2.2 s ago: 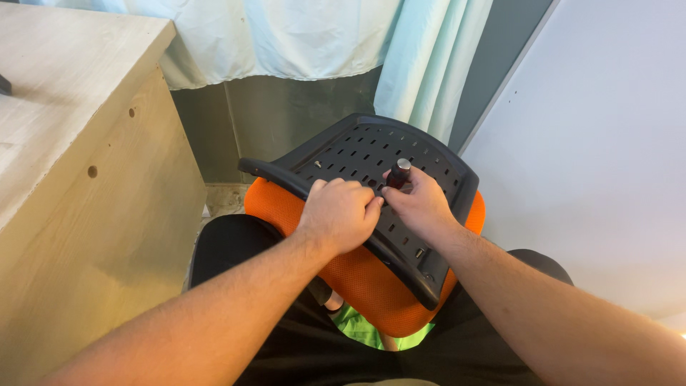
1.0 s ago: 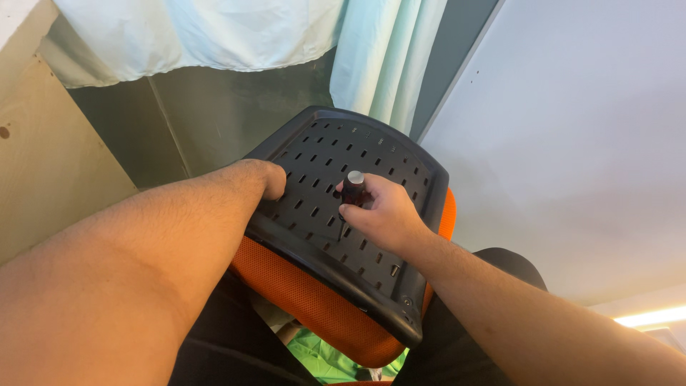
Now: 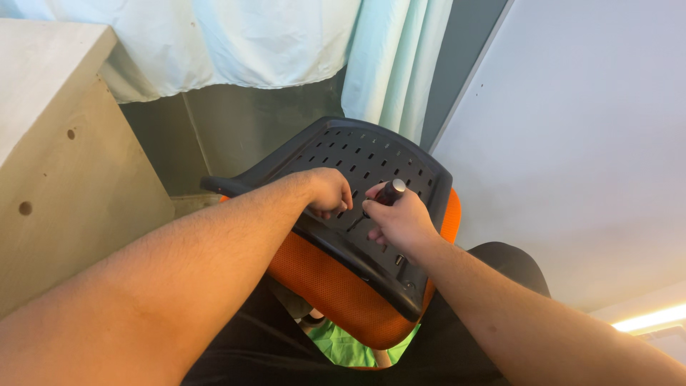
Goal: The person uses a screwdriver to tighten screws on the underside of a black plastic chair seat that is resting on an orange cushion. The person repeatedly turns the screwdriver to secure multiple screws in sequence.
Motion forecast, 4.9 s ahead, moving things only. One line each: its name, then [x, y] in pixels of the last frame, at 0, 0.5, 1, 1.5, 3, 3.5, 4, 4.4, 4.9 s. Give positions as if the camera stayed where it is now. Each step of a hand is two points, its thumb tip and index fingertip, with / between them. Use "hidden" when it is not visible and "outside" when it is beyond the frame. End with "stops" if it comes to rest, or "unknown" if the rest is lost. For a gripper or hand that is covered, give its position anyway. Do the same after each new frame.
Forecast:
red and black screwdriver: [384, 198] [401, 221] [397, 240] [391, 237] [384, 243] [385, 244] [387, 244] [388, 246] [415, 228]
black perforated plastic chair seat: [352, 195] [346, 209] [347, 212] [365, 211] [366, 211] [366, 212] [366, 212] [367, 214] [360, 208]
orange mesh cushion: [334, 285] [339, 309] [338, 311] [327, 309] [285, 259] stops
left hand: [343, 209]/[349, 210] [376, 234]/[377, 213] [372, 254]/[367, 243] [363, 252]/[368, 226] [369, 248]/[375, 230] [370, 249]/[375, 230] [372, 250]/[378, 232] [374, 251]/[380, 233] [399, 286]/[387, 240]
right hand: [368, 205]/[370, 201] [381, 224]/[383, 215] [386, 255]/[387, 236] [380, 250]/[380, 229] [375, 292]/[381, 289] [379, 298]/[380, 289] [379, 295]/[384, 298] [376, 288]/[386, 296] [400, 242]/[401, 222]

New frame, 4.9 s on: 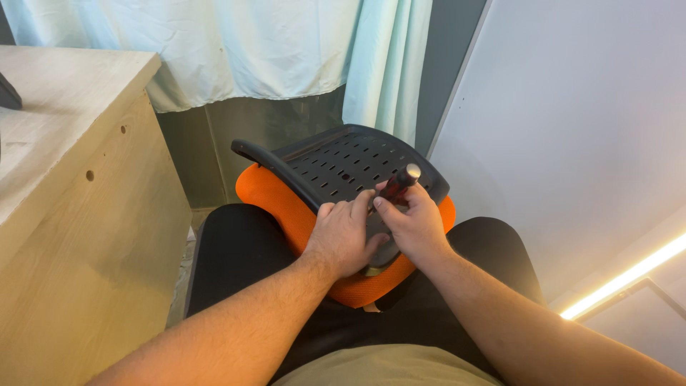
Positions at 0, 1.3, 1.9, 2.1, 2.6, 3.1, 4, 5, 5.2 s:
left hand: [380, 237]/[370, 202] [363, 249]/[356, 252] [363, 251]/[356, 253] [363, 252]/[358, 254] [362, 247]/[357, 251] [362, 245]/[358, 250] [363, 248]/[357, 247] [366, 250]/[359, 249] [372, 246]/[364, 245]
right hand: [380, 201]/[381, 187] [387, 201]/[416, 150] [389, 204]/[418, 154] [399, 190]/[415, 154] [407, 187]/[424, 154] [407, 186]/[425, 153] [408, 185]/[428, 155] [407, 192]/[421, 161] [407, 172]/[407, 150]

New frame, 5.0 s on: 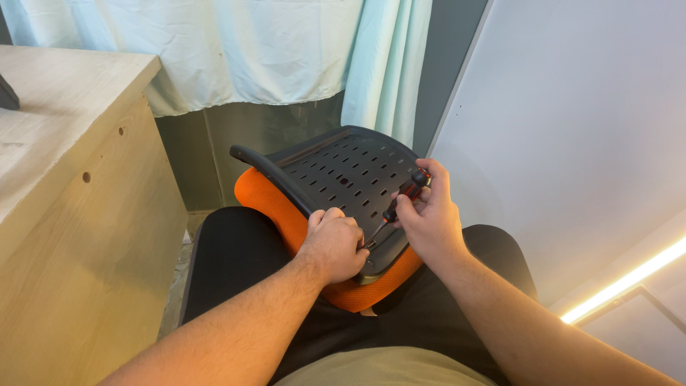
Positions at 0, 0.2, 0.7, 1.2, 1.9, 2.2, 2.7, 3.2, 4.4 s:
red and black screwdriver: [399, 202] [390, 198] [383, 204] [382, 205] [383, 209] [377, 204] [382, 208] [378, 205] [382, 209]
left hand: [364, 254]/[357, 253] [370, 250]/[362, 249] [380, 222]/[374, 213] [379, 221]/[378, 210] [380, 224]/[380, 217] [375, 222]/[378, 217] [375, 224]/[376, 219] [375, 221]/[375, 216] [378, 223]/[380, 215]
right hand: [406, 197]/[420, 166] [407, 177]/[406, 155] [396, 170]/[387, 157] [404, 167]/[391, 165] [402, 170]/[387, 169] [403, 174]/[395, 172] [403, 168]/[391, 171] [399, 170]/[386, 172] [396, 169]/[390, 171]

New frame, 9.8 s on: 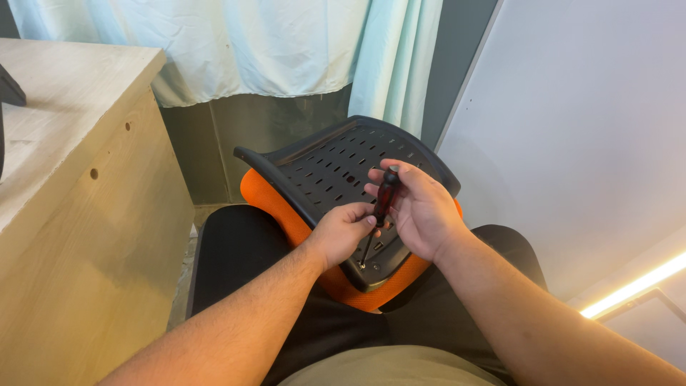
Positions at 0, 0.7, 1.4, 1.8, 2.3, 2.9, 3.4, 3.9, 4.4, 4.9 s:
left hand: [380, 220]/[386, 216] [382, 224]/[384, 216] [358, 264]/[357, 267] [386, 251]/[379, 239] [386, 230]/[385, 217] [375, 209]/[386, 218] [374, 209]/[387, 213] [377, 214]/[382, 211] [379, 224]/[379, 217] [377, 225]/[380, 220]
right hand: [402, 170]/[388, 166] [393, 175]/[389, 163] [390, 195]/[392, 183] [379, 184]/[405, 202] [383, 181]/[377, 176] [391, 170]/[372, 167] [392, 169]/[378, 171] [383, 175]/[384, 170] [379, 186]/[391, 175] [385, 183]/[401, 186]

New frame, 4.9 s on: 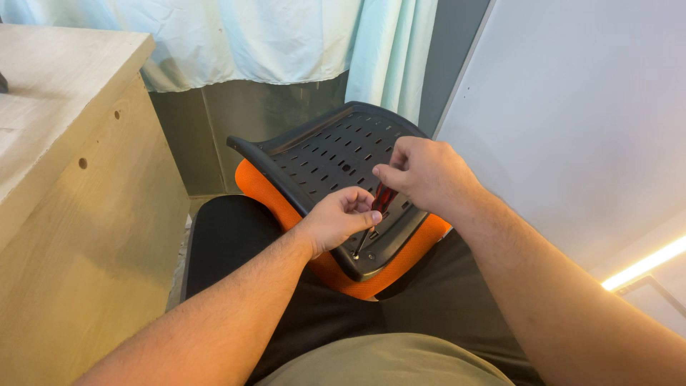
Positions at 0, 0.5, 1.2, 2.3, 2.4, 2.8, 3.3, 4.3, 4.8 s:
left hand: [375, 215]/[377, 211] [375, 220]/[378, 216] [376, 214]/[384, 212] [378, 220]/[383, 215] [376, 214]/[386, 213] [371, 217]/[379, 216] [374, 217]/[384, 212] [373, 221]/[377, 213] [365, 251]/[357, 242]
right hand: [382, 173]/[399, 175] [384, 177]/[411, 182] [392, 174]/[385, 162] [380, 174]/[401, 182] [383, 174]/[389, 167] [383, 171]/[403, 171] [386, 176]/[382, 161] [387, 171]/[416, 180] [389, 169]/[421, 177]

